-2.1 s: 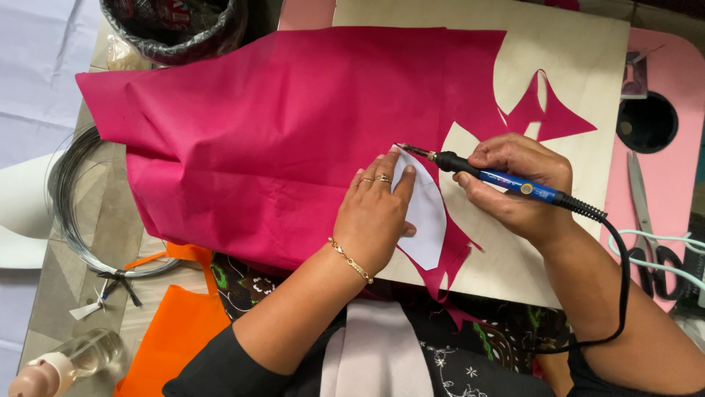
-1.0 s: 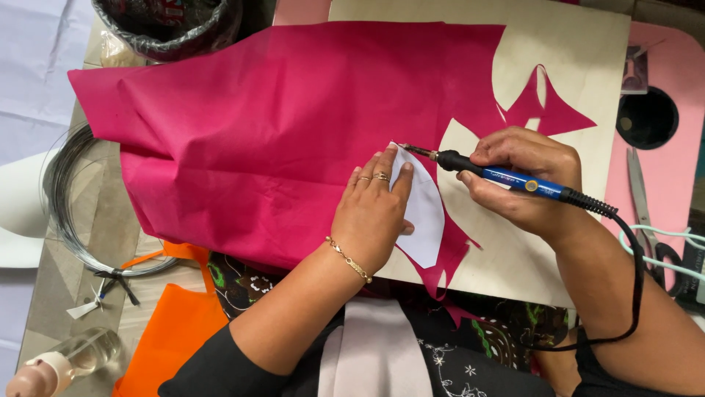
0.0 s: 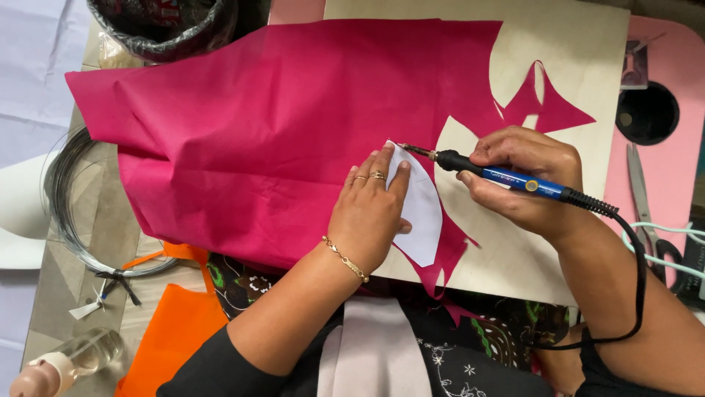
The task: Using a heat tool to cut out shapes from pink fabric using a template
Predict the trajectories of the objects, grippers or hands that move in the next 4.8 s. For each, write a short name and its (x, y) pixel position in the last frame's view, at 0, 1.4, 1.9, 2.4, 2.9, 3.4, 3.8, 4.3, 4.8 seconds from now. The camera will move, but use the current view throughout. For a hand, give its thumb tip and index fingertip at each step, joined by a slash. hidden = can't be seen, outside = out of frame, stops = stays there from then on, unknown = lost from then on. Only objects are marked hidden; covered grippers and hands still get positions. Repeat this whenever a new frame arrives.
blue and black soldering iron: (487, 173) (510, 192) (515, 203) (518, 215) (517, 231) (515, 247) (514, 256) (510, 267) (508, 281)
left hand: (402, 232)/(403, 166) (402, 231)/(404, 166) (410, 239)/(404, 164) (409, 236)/(417, 175) (410, 233)/(420, 176) (406, 232)/(420, 177) (407, 233)/(422, 182) (421, 246)/(423, 181) (422, 246)/(424, 183)
right hand: (459, 176)/(475, 167) (483, 193)/(501, 187) (489, 205)/(507, 198) (494, 214)/(510, 207) (493, 224)/(506, 220) (495, 236)/(506, 235) (494, 244)/(505, 244) (496, 255)/(506, 256) (490, 265)/(505, 274)

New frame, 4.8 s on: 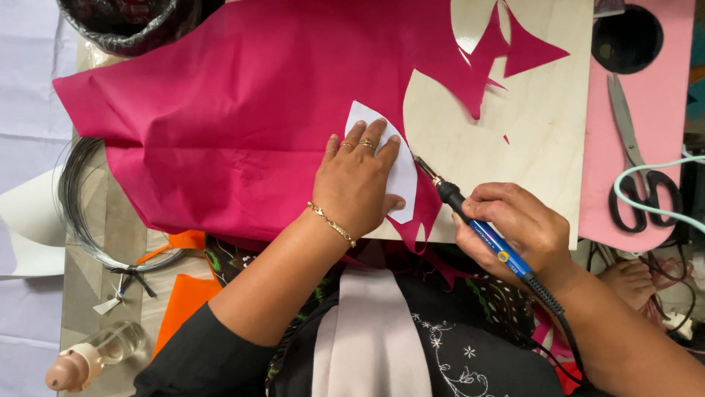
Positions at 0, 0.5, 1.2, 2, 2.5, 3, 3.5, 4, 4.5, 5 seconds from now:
blue and black soldering iron: (473, 221) (467, 233) (461, 248) (454, 269) (447, 276) (441, 286) (436, 296) (430, 302) (428, 309) (425, 316)
left hand: (398, 205)/(394, 140) (399, 203)/(406, 152) (397, 202)/(405, 152) (397, 202)/(405, 154) (402, 208)/(403, 155) (402, 207)/(401, 153) (403, 206)/(401, 152) (402, 205)/(401, 158) stops
right hand: (454, 208)/(468, 214) (454, 217)/(465, 224) (452, 232)/(460, 239) (444, 250)/(451, 259) (439, 260)/(445, 270) (432, 270)/(440, 279) (429, 278)/(435, 287) (425, 287)/(432, 292) (423, 294)/(429, 301) (419, 301)/(426, 306)

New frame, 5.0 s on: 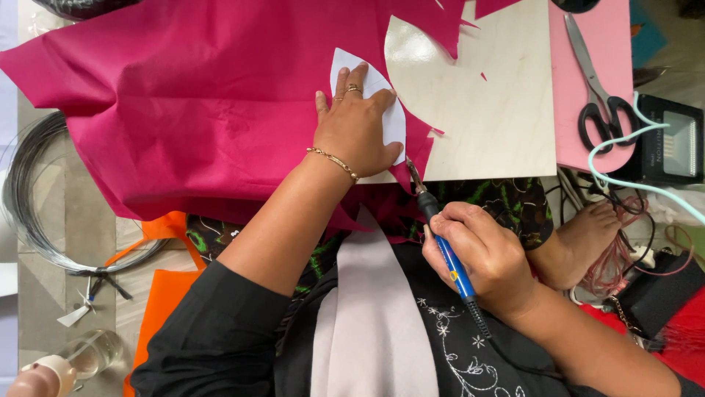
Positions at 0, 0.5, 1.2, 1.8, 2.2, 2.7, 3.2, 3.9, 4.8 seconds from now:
blue and black soldering iron: (439, 236) (438, 243) (487, 215) (468, 110) (479, 116) (534, 162) (414, 168) (378, 150) (371, 141)
left hand: (395, 148)/(391, 103) (395, 149)/(391, 101) (396, 147)/(392, 98) (400, 150)/(392, 96) (399, 150)/(392, 97) (353, 110)/(356, 111) (339, 94)/(349, 95) (358, 82)/(363, 94) (355, 87)/(363, 96)
right hand: (431, 225)/(440, 224) (430, 231)/(436, 228) (472, 210)/(479, 203) (413, 122)/(459, 95) (421, 136)/(464, 110) (508, 148)/(524, 145) (387, 155)/(410, 156) (359, 139)/(373, 138) (351, 132)/(367, 133)

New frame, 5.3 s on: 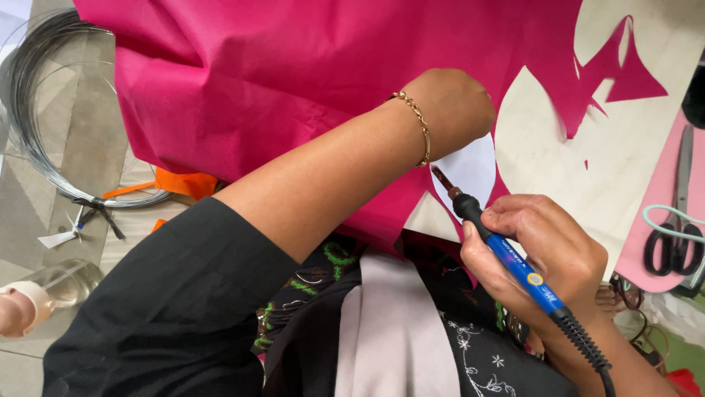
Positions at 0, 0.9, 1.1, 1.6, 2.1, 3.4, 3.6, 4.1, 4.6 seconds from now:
blue and black soldering iron: (491, 237) (498, 257) (501, 255) (506, 266) (518, 267) (544, 270) (548, 272) (555, 274) (562, 278)
left hand: (441, 120)/(448, 132) (430, 133)/(449, 137) (425, 139)/(450, 137) (424, 137)/(451, 135) (422, 148)/(458, 135) (448, 162)/(470, 150) (446, 160)/(467, 148) (445, 168)/(474, 151) (448, 167)/(473, 152)
right hand: (468, 219)/(488, 229) (471, 235)/(492, 243) (474, 235)/(496, 244) (483, 244)/(507, 257) (492, 250)/(514, 257) (514, 258)/(537, 257) (522, 258)/(543, 260) (527, 263)/(546, 261) (531, 272)/(554, 267)

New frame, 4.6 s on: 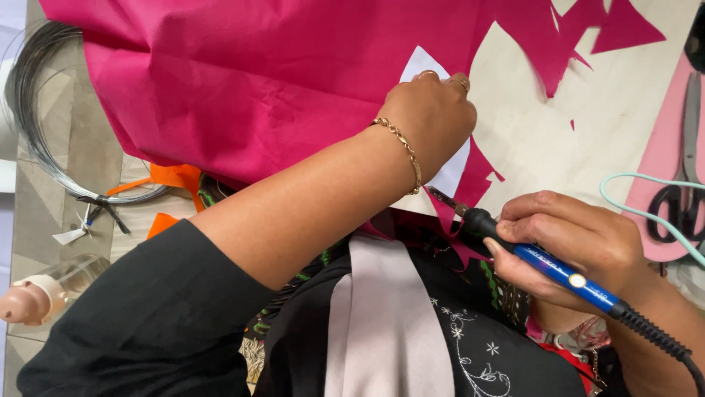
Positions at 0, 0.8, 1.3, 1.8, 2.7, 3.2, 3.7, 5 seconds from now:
blue and black soldering iron: (518, 247) (527, 255) (531, 258) (537, 264) (543, 267) (578, 261) (575, 205) (572, 206)
left hand: (421, 142)/(448, 125) (418, 149)/(448, 109) (421, 143)/(448, 109) (417, 149)/(447, 112) (421, 149)/(448, 104) (434, 139)/(450, 107) stops
right hand: (487, 242)/(510, 236) (496, 246)/(519, 240) (501, 253)/(522, 247) (508, 254)/(532, 252) (511, 259)/(536, 256) (538, 248)/(564, 254) (541, 213)/(559, 203) (540, 212)/(546, 204)

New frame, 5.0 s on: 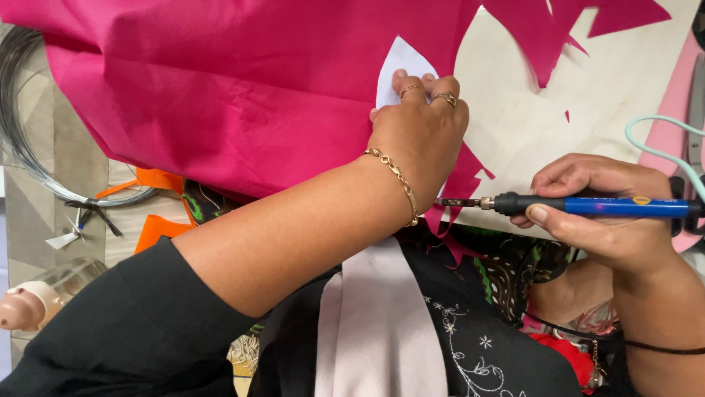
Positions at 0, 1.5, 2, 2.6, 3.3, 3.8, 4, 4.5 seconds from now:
blue and black soldering iron: (565, 205) (616, 216) (606, 126) outside outside outside outside outside
left hand: (423, 136)/(441, 98) (430, 131)/(433, 115) (476, 180)/(436, 117) (496, 195)/(435, 118) (496, 205)/(437, 121) (492, 212)/(438, 132) (499, 212)/(442, 129) (499, 213)/(437, 122)
right hand: (532, 211)/(538, 203) (575, 211)/(594, 207) (536, 110)/(593, 102) (468, 24)/(487, 7) outside unknown

